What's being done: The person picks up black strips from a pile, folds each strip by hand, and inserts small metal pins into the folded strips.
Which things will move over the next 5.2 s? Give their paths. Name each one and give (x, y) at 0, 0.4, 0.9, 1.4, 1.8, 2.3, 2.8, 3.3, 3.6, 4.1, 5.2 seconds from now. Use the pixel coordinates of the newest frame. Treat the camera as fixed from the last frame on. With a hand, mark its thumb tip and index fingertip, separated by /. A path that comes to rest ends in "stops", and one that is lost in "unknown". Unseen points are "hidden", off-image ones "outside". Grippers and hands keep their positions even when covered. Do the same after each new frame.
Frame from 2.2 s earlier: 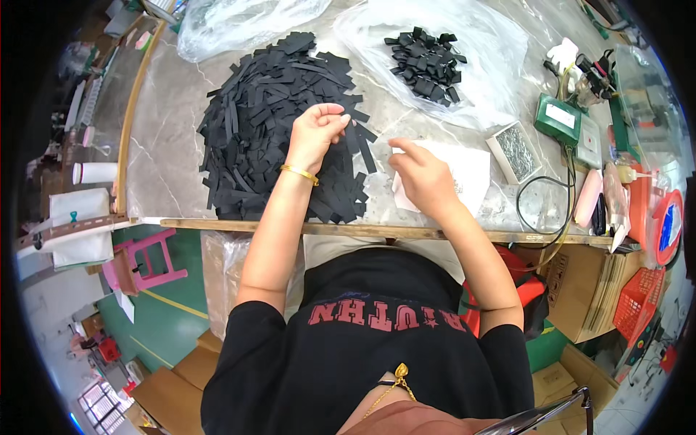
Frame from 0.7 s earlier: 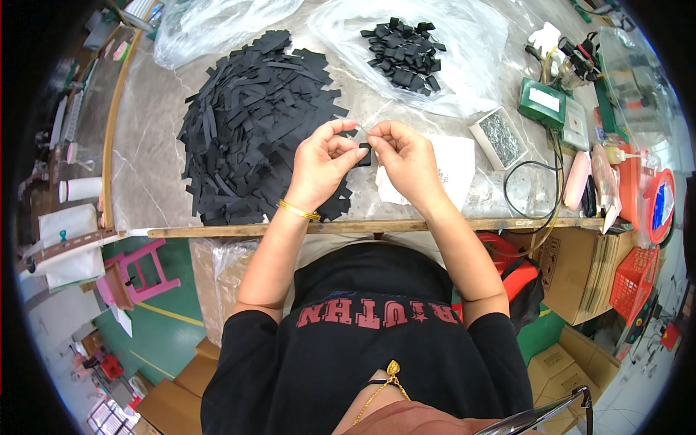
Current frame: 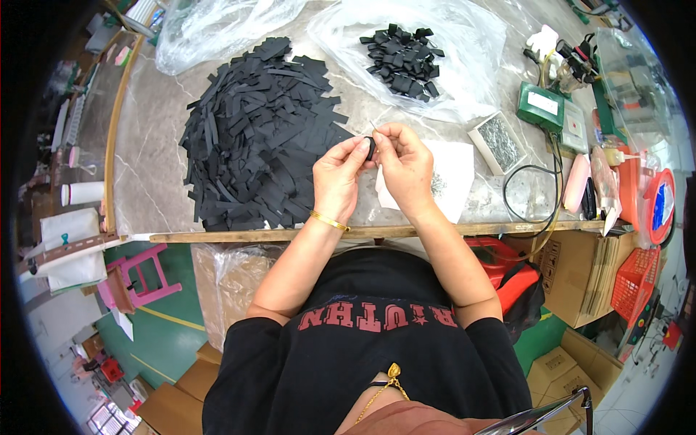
small metal pin: (373, 127) (372, 149) (375, 153) (375, 146) (371, 149) (371, 149) (370, 153) (371, 158) stops
right hand: (378, 137)/(378, 134) (380, 155)/(380, 159) (384, 151)/(382, 157) (384, 153)/(389, 150) (380, 163)/(385, 158) (384, 157)/(382, 149) (376, 158)/(375, 155) (378, 161)/(378, 156) (380, 163)/(379, 159) (382, 161)/(378, 163) (381, 156)/(377, 156)

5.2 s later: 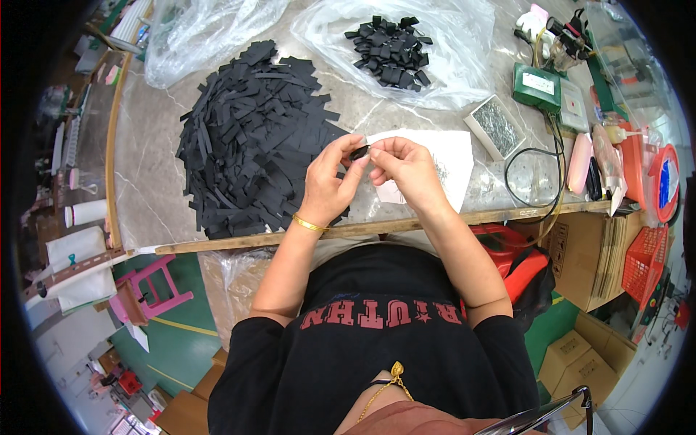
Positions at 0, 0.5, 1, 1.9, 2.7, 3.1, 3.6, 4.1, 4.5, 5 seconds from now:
black fabric strip: (359, 152) (364, 148) (362, 152) (366, 153) (361, 151) (363, 150) (372, 153) (379, 108) (384, 72) hidden
left hand: (363, 157)/(363, 144) (358, 154)/(357, 149) (356, 152)/(360, 149) (363, 153)/(364, 150) (366, 158)/(365, 147) (369, 158)/(368, 149) (373, 157)/(379, 153) (395, 112)/(392, 103) (400, 83)/(385, 61) (338, 143)/(337, 133)
right hand: (374, 150)/(371, 150) (373, 153)/(372, 154) (373, 159)/(371, 157) (377, 155)/(373, 157) (379, 157)/(377, 164) (385, 153)/(377, 158) (386, 157)/(378, 154) (422, 141)/(414, 136) (427, 155)/(423, 150) (414, 166)/(415, 167)

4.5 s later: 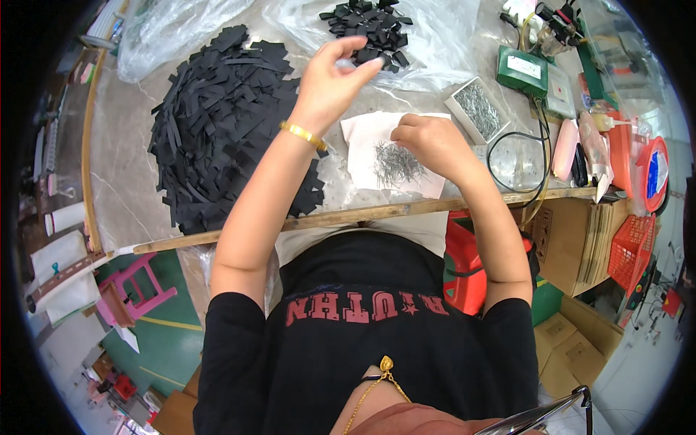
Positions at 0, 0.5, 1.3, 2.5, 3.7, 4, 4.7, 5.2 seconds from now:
small metal pin: hidden hidden hidden (394, 142) (401, 123) (392, 133) (377, 152) (358, 149)
left hand: (377, 64)/(362, 43) (311, 129)/(310, 119) (322, 137)/(324, 128) (389, 149)/(389, 148) (387, 162)/(384, 158) (384, 141)/(391, 148) (373, 160)/(374, 157) (300, 99)/(305, 92)
right hand: (405, 140)/(402, 134) (392, 151)/(393, 152) (383, 145)/(388, 143) (402, 137)/(394, 141) (400, 127)/(401, 133) (396, 130)/(396, 137) (394, 167)/(382, 152) (369, 154)/(364, 150)

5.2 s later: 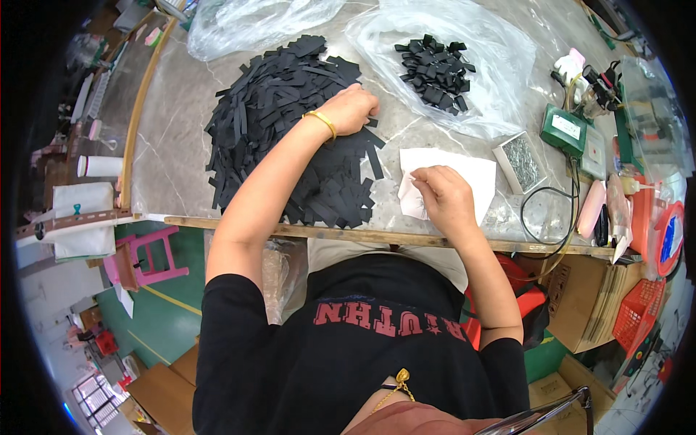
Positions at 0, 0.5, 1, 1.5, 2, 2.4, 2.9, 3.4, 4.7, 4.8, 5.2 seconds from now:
black fabric strip: (371, 122) (394, 136) (408, 150) (402, 192) (403, 256) (394, 251) (369, 245) (377, 236) (381, 229) (384, 229) (387, 232)
small metal pin: (413, 178) (413, 181) (413, 183) (413, 186) (415, 222) (408, 226) (389, 226) (392, 217) stops
left hand: (364, 119)/(370, 114) (392, 131)/(397, 124) (400, 149)/(405, 145) (398, 177)/(404, 169) (404, 231)/(409, 219) (395, 221)/(400, 211) (369, 226)/(374, 219) (378, 219)/(381, 210) (382, 216)/(386, 208) stops
right hand: (422, 185)/(419, 180) (413, 168)/(408, 163) (412, 168)/(413, 164) (418, 193)/(418, 188) (421, 228)/(419, 222) (417, 230)/(417, 224) (396, 232)/(398, 225) (402, 225)/(405, 217) (396, 223)/(395, 220) stops

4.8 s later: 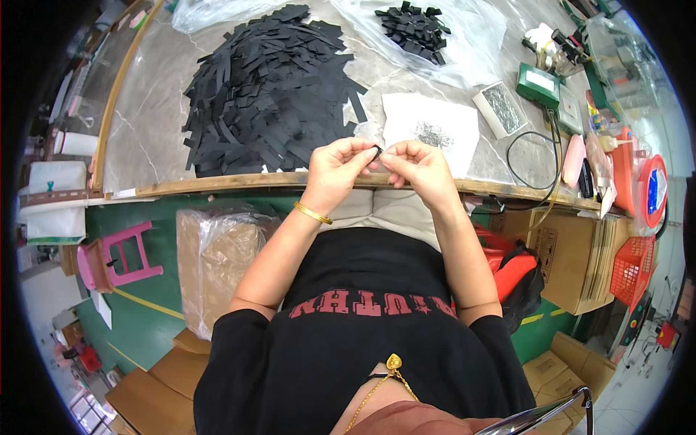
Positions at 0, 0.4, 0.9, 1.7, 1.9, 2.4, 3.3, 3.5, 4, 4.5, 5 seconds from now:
black fabric strip: (375, 152) (378, 154) (378, 160) (380, 169) (379, 171) (382, 166) (386, 157) (390, 155) (398, 17) hidden hidden
small metal pin: (380, 157) (381, 157) (386, 161) (386, 164) (385, 165) (391, 161) (392, 158) (395, 157) hidden hidden hidden
left hand: (372, 151)/(375, 144) (373, 154)/(376, 147) (375, 163)/(382, 156) (378, 163)/(382, 162) (379, 166)/(382, 165) (379, 161)/(381, 159) (383, 160)/(388, 155) (386, 160)/(393, 156) (415, 28)/(402, 20) (342, 113)/(343, 103) (346, 121)/(345, 112)
right hand: (386, 157)/(384, 157) (387, 159)/(385, 159) (388, 162)/(390, 164) (393, 166)/(391, 165) (392, 169)/(390, 168) (397, 166)/(393, 165) (401, 161)/(394, 155) (404, 159)/(397, 154) (430, 109)/(428, 106) (425, 122)/(426, 122) (424, 126)/(425, 122)

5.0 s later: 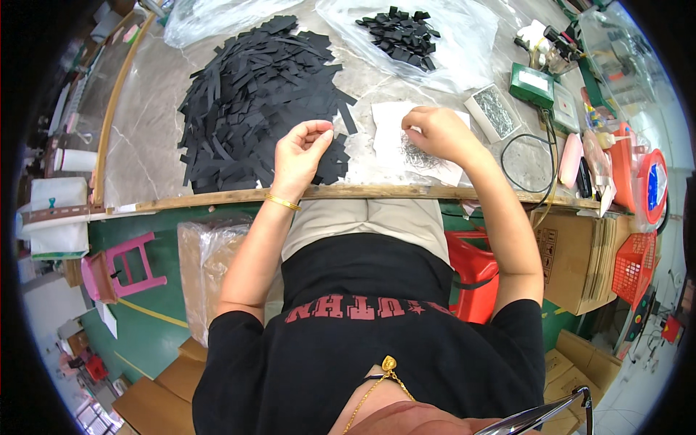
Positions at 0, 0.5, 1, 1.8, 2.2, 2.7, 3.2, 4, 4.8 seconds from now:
black fabric strip: (347, 117) (347, 117) (347, 117) (347, 122) (360, 115) (384, 147) (387, 149) (387, 146) (377, 146)
small metal pin: hidden (416, 137) (405, 147) (401, 151) hidden hidden hidden (392, 139) (380, 155)
left hand: (333, 135)/(333, 125) (408, 152)/(416, 145) (402, 145)/(401, 146) (346, 125)/(356, 115) (367, 121)/(367, 115) (374, 139)/(379, 134) (376, 154)/(379, 141) (383, 153)/(381, 136) (369, 148)/(373, 140)
right hand: (413, 134)/(413, 130) (421, 134)/(418, 131) (406, 153)/(408, 152) (405, 154)/(406, 150) (400, 153)/(400, 150) (388, 168)/(388, 164) (387, 164)/(386, 162) (392, 148)/(391, 148) (387, 160)/(382, 160)

